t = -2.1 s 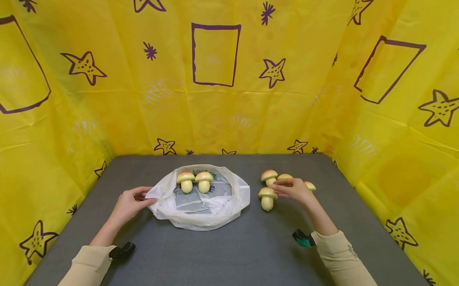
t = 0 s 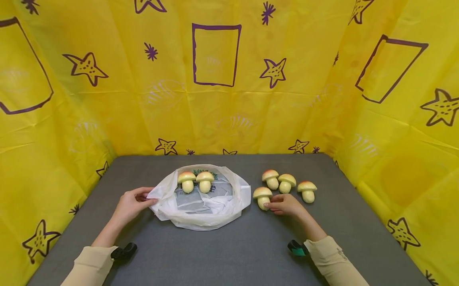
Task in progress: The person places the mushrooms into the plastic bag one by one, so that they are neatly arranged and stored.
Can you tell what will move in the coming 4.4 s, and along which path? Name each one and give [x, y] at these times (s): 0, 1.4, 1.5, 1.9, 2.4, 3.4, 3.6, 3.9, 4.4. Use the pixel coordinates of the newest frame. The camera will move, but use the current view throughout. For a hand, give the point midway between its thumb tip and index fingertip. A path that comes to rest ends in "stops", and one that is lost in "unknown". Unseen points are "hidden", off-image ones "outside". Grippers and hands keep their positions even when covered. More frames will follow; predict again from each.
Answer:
yellow toy mushroom: [263, 198] [259, 197] [259, 197] [262, 196] [264, 194] [262, 185] [261, 184] [257, 182] [251, 180]
right hand: [266, 205] [260, 204] [260, 204] [263, 204] [264, 203] [262, 195] [259, 193] [256, 192] [250, 189]

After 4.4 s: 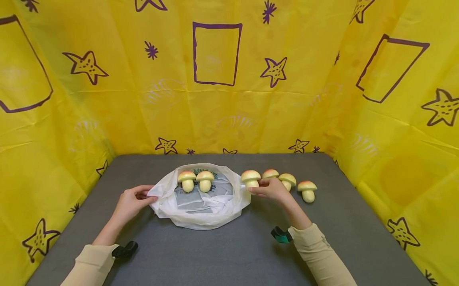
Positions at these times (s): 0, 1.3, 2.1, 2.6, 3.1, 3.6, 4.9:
yellow toy mushroom: [251, 180] [230, 173] [219, 172] [222, 176] stops
right hand: [250, 189] [227, 181] [218, 179] [220, 185] stops

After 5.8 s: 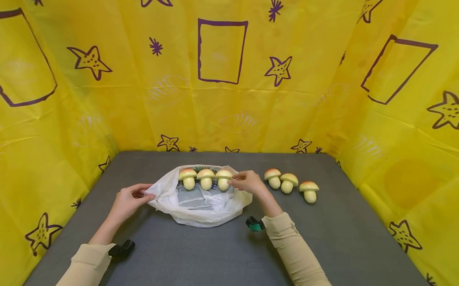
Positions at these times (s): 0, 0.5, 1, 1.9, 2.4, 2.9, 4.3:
right hand: [228, 181] [240, 178] [257, 175] [288, 176] [303, 180] [312, 185] [309, 195]

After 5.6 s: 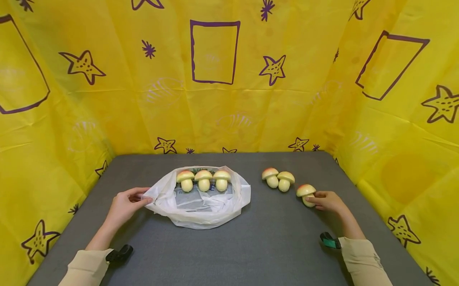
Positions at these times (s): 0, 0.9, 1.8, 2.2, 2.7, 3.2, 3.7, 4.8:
yellow toy mushroom: [307, 195] [305, 193] [293, 189] [286, 189] [272, 188] [260, 184] [247, 182] [221, 179]
right hand: [310, 198] [307, 199] [294, 195] [287, 194] [273, 194] [261, 191] [247, 189] [220, 186]

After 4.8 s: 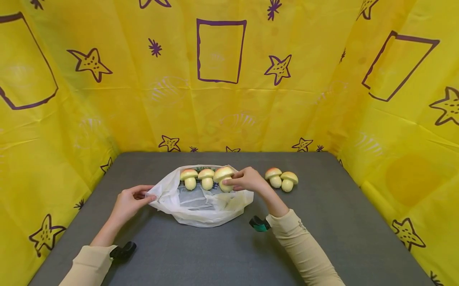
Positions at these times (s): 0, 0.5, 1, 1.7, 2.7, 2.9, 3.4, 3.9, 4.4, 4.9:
yellow toy mushroom: [224, 178] [210, 180] [201, 184] [192, 190] [188, 197] stops
right hand: [223, 184] [209, 187] [199, 192] [192, 199] [187, 206] [186, 206] [185, 206] [186, 205] [188, 200] [202, 189]

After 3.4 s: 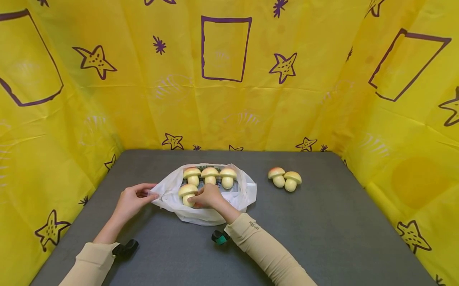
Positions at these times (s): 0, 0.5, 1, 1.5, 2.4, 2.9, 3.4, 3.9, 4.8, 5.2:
right hand: [188, 204] [189, 203] [191, 199] [205, 188] [232, 179] [247, 175] [263, 175] [279, 176] [296, 183] [296, 187]

